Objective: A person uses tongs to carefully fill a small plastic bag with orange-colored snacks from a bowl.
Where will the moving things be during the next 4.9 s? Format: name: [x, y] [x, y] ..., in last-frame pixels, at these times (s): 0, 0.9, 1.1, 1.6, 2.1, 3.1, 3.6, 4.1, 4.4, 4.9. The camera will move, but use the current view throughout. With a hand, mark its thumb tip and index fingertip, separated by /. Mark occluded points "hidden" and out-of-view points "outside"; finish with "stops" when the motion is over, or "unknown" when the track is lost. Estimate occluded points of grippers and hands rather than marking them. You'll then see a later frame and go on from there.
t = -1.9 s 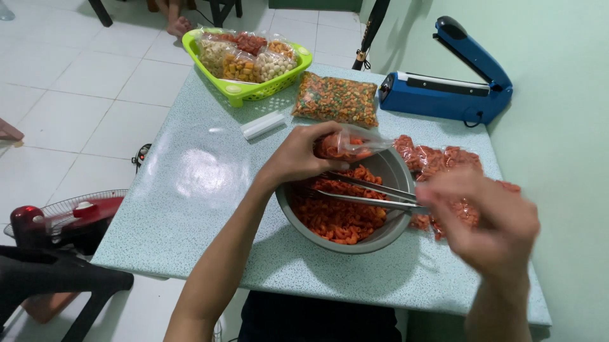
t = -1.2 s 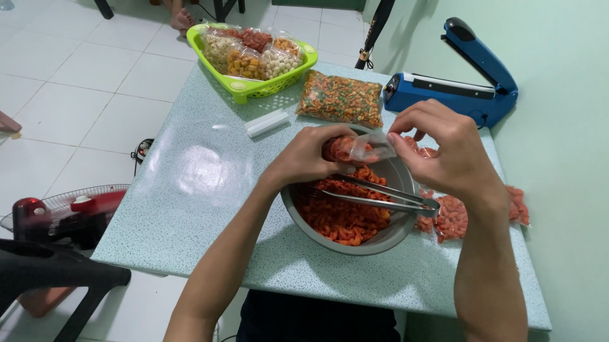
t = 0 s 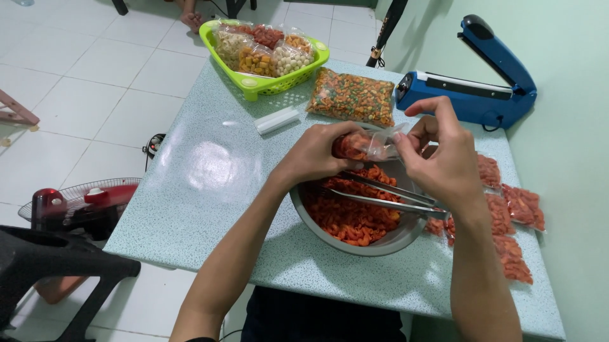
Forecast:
small clear plastic bag of orange snacks: [366, 145] [369, 146] [369, 146] [369, 147] [371, 146] [370, 134] [370, 135] [369, 136] [370, 132] [369, 130]
metal tongs: [387, 196] [387, 196] [387, 196] [387, 196] [387, 196] [389, 183] [387, 186] [392, 187] [425, 182] [421, 182]
right hand: [395, 136]/[409, 118] [403, 161]/[408, 141] [401, 165]/[400, 147] [403, 165]/[400, 157] [437, 135]/[428, 139] [372, 199]/[373, 172] [367, 199]/[368, 178] [371, 199]/[371, 176] [396, 202]/[393, 174] [395, 194]/[397, 185]

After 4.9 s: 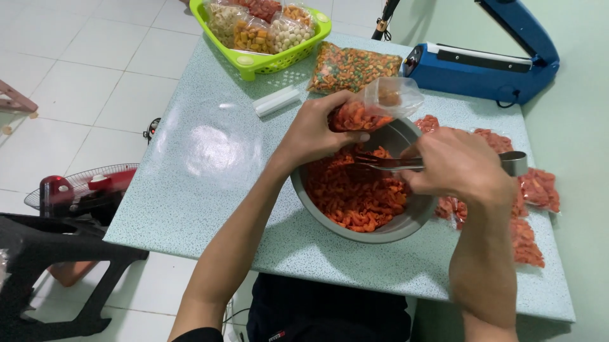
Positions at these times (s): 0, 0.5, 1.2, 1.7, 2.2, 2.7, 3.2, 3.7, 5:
metal tongs: [430, 163] [470, 174] [446, 195] [474, 167] [439, 181] [446, 166] [434, 172] [417, 145] [414, 146]
right hand: [402, 176]/[403, 166] [428, 180]/[434, 169] [413, 213]/[406, 189] [428, 176]/[430, 157] [398, 190]/[398, 167] [413, 179]/[408, 156] [399, 187]/[397, 162] [391, 160]/[392, 135] [389, 158]/[389, 145]

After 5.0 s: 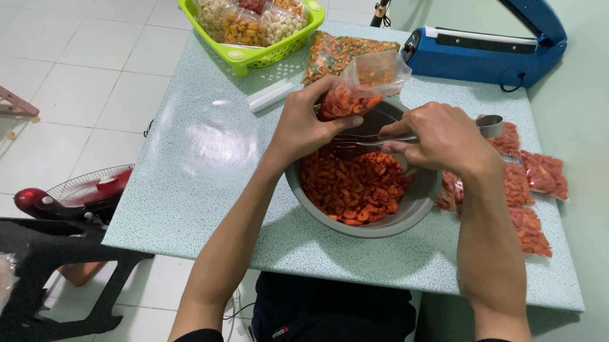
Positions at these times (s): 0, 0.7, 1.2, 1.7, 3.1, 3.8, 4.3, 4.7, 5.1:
small clear plastic bag of orange snacks: [362, 88] [360, 86] [367, 107] [364, 106] [345, 75] [346, 74] [355, 81] [365, 104] [362, 108]
metal tongs: [411, 137] [498, 125] [507, 93] [481, 93] [395, 139] [409, 138] [495, 125] [506, 102] [483, 100]
left hand: [367, 122]/[352, 96] [363, 125]/[356, 93] [365, 143]/[366, 112] [365, 141]/[365, 109] [360, 112]/[348, 76] [361, 113]/[346, 76] [362, 122]/[354, 86] [363, 141]/[362, 110] [364, 144]/[366, 108]
right hand: [386, 150]/[386, 137] [499, 140]/[489, 108] [512, 111]/[511, 75] [474, 111]/[481, 72] [375, 152]/[368, 129] [384, 152]/[382, 140] [495, 143]/[485, 115] [518, 119]/[510, 89] [482, 120]/[489, 80]

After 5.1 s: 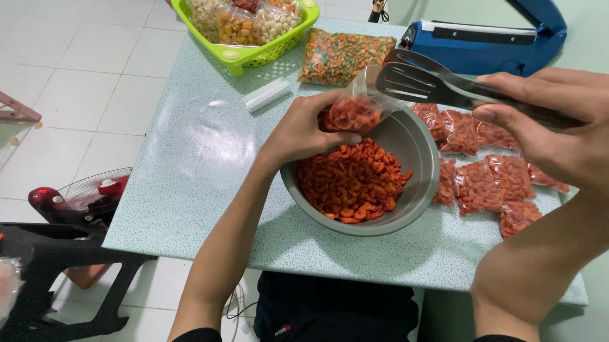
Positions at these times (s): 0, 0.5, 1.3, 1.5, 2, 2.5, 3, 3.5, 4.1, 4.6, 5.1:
small clear plastic bag of orange snacks: [357, 105] [358, 102] [340, 74] [344, 78] stops
metal tongs: [478, 93] [479, 93] [413, 145] [388, 142] [385, 147] [382, 149] [384, 146] [384, 147] [384, 146] [417, 136] [475, 119]
left hand: [359, 141]/[361, 105] [361, 140]/[361, 103] [356, 114]/[346, 83] [357, 113]/[343, 84] [357, 114]/[341, 75] [357, 115]/[342, 74] [357, 118]/[344, 77] stops
right hand: [477, 114]/[484, 73] [475, 117]/[483, 70] [386, 158]/[382, 133] [366, 155]/[367, 143] [363, 155]/[368, 150] [357, 158]/[377, 156] [360, 156]/[382, 159] [360, 156]/[385, 159] [359, 155]/[385, 160] [382, 146]/[389, 137] [455, 136]/[458, 118]

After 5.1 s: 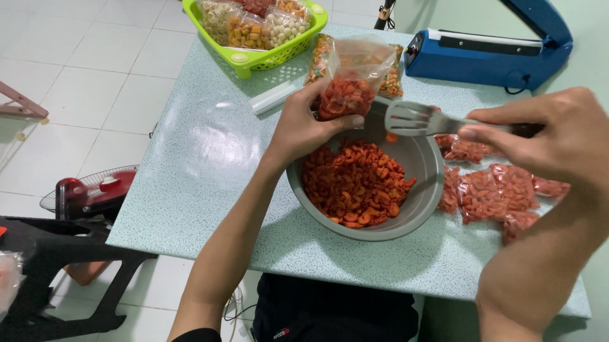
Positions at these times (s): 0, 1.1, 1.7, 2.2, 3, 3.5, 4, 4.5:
small clear plastic bag of orange snacks: [353, 82] [361, 101] [364, 96] [363, 93] [362, 90] [368, 104] [365, 108] [360, 86]
metal tongs: [481, 127] [480, 91] [465, 153] [434, 148] [468, 141] [519, 104] [480, 103] [503, 149]
left hand: [363, 122]/[354, 86] [364, 141]/[362, 108] [365, 129]/[358, 92] [365, 130]/[358, 95] [365, 128]/[356, 87] [366, 140]/[364, 103] [366, 144]/[367, 106] [364, 129]/[358, 97]
right hand: [460, 144]/[463, 126] [466, 105]/[484, 75] [409, 167]/[423, 144] [401, 163]/[403, 144] [424, 156]/[423, 136] [504, 125]/[503, 111] [470, 121]/[486, 86] [486, 163]/[488, 131]

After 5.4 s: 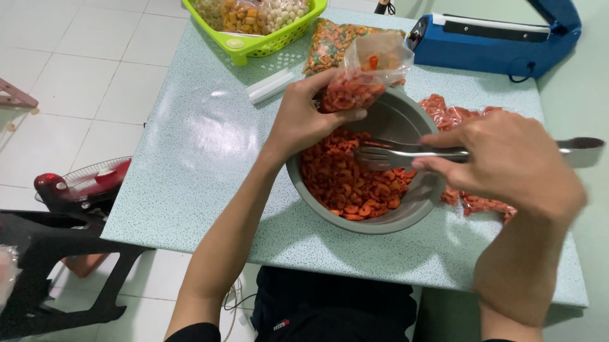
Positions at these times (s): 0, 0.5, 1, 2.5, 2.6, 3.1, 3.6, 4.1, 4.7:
metal tongs: [471, 153] [490, 173] [491, 153] [418, 133] [405, 132] [405, 146] [390, 147] [452, 152] [422, 139]
right hand: [416, 168]/[423, 147] [445, 177]/[455, 161] [436, 163]/[450, 145] [380, 149]/[389, 120] [372, 153]/[378, 127] [383, 165]/[383, 148] [359, 167]/[369, 151] [409, 162]/[445, 167] [393, 157]/[394, 141]

